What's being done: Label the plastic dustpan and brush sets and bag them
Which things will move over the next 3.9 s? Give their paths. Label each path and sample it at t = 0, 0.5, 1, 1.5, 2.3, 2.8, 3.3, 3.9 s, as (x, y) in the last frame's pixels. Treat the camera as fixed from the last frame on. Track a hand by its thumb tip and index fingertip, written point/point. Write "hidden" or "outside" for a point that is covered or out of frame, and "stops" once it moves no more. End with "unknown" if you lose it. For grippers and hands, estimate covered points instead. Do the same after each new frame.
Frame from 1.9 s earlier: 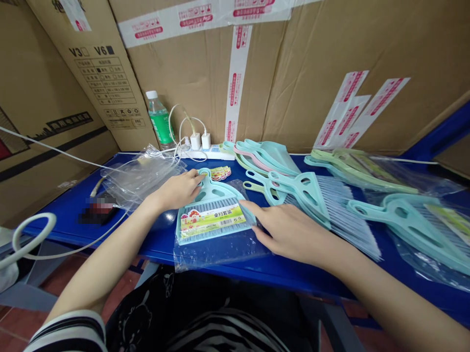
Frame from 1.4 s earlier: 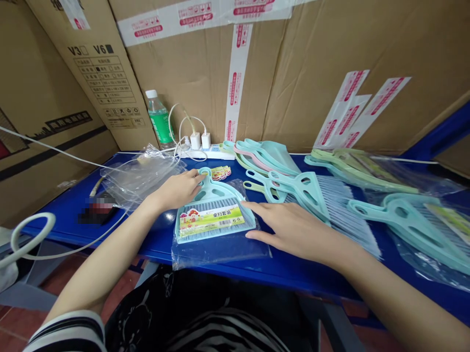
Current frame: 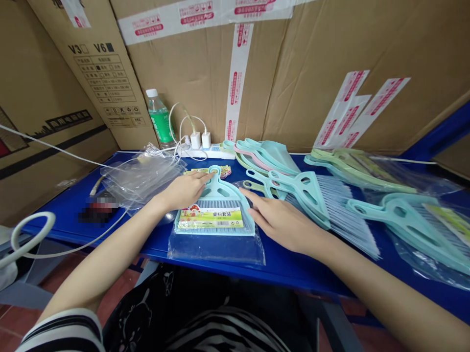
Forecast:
left hand: (201, 185)/(215, 173) (201, 186)/(218, 179) (217, 198)/(213, 208) (216, 214)/(210, 218) (213, 265)/(205, 238) (198, 273)/(209, 255) (197, 248)/(209, 248) (199, 238)/(203, 237)
right hand: (250, 208)/(234, 190) (258, 212)/(238, 196) (258, 214)/(239, 200) (257, 213)/(239, 199) (254, 210)/(240, 198) (254, 204)/(245, 200) (255, 203)/(245, 199) (251, 209)/(245, 213)

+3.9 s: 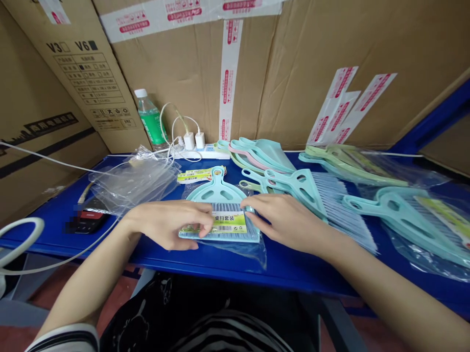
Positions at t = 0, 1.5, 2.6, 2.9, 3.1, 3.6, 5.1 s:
left hand: (195, 245)/(199, 243) (190, 239)/(183, 236) (195, 237)/(189, 237) (192, 234)/(190, 233) (196, 231)/(188, 231) (196, 230)/(182, 225) (209, 239)/(229, 228)
right hand: (248, 211)/(243, 215) (247, 228)/(252, 238) (246, 229)/(250, 239) (244, 229)/(250, 238) (243, 228)/(245, 234) (246, 223)/(234, 224) (239, 231)/(224, 232)

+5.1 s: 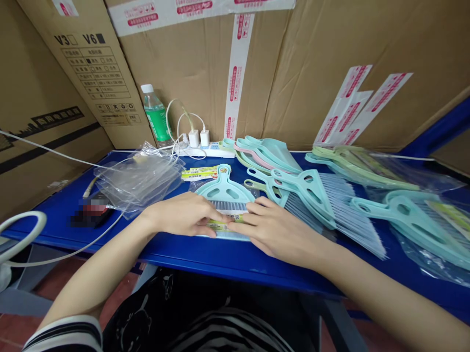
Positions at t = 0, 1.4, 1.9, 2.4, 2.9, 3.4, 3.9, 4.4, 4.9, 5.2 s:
left hand: (213, 236)/(233, 226) (199, 219)/(199, 219) (213, 221)/(237, 225) (213, 223)/(235, 230) (219, 227)/(236, 228) (218, 224)/(236, 227) (218, 224)/(236, 227) (218, 224)/(235, 227) (216, 222)/(232, 227) (210, 224)/(223, 228)
right hand: (244, 230)/(228, 230) (265, 217)/(259, 231) (263, 216)/(261, 231) (251, 226)/(236, 230) (246, 226)/(247, 236) (248, 223)/(263, 239) (244, 224)/(246, 233) (247, 223)/(261, 236) stops

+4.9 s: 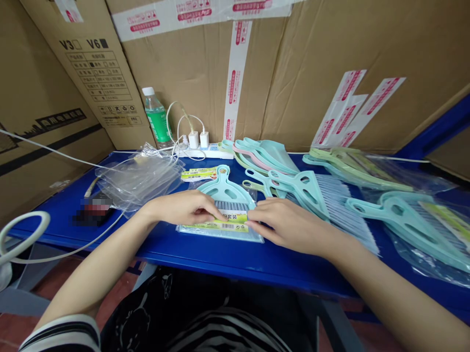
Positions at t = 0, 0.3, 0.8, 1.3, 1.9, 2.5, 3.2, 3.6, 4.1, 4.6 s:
left hand: (214, 221)/(230, 226) (209, 223)/(221, 227) (201, 223)/(208, 229) (200, 224)/(202, 229) (200, 220)/(196, 219) stops

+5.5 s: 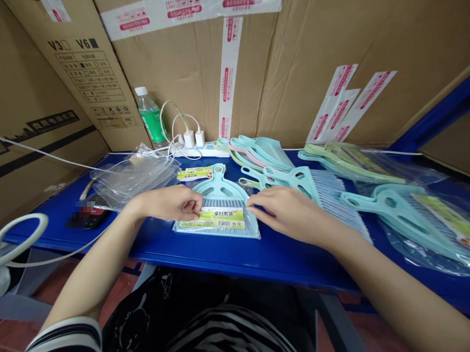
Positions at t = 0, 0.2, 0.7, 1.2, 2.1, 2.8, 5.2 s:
left hand: (197, 219)/(192, 219) (196, 219)/(192, 219) (197, 218)/(192, 219) (197, 219)/(192, 219) (199, 194)/(196, 191) (201, 186)/(200, 190) (223, 201)/(235, 204)
right hand: (248, 206)/(252, 215) (257, 195)/(256, 200) (255, 198)/(254, 204) (264, 192)/(254, 197) (284, 176)/(274, 158) (276, 181)/(273, 161) unknown

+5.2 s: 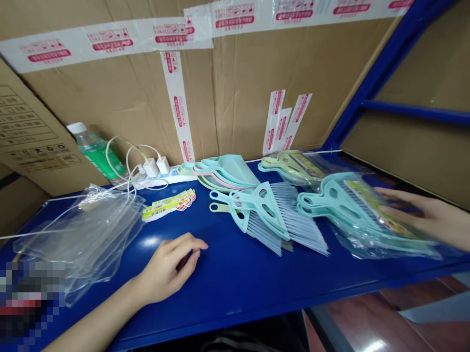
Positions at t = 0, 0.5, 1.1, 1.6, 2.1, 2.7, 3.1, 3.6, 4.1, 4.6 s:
bagged teal dustpan and brush set with label: hidden (361, 217) (359, 207) (361, 212) stops
teal plastic dustpan: (234, 168) (234, 168) (234, 168) (234, 168) (234, 168) (239, 171) (222, 187) (192, 213) (201, 250) (191, 254)
teal hand brush: (270, 206) (270, 206) (270, 206) (270, 206) (270, 206) (270, 206) (270, 206) (269, 214) (206, 223) (181, 261)
left hand: (195, 251)/(208, 251) (187, 249)/(203, 247) (182, 238)/(194, 237) (189, 257)/(202, 251) (205, 233)/(211, 233) (231, 179)/(234, 183) unknown

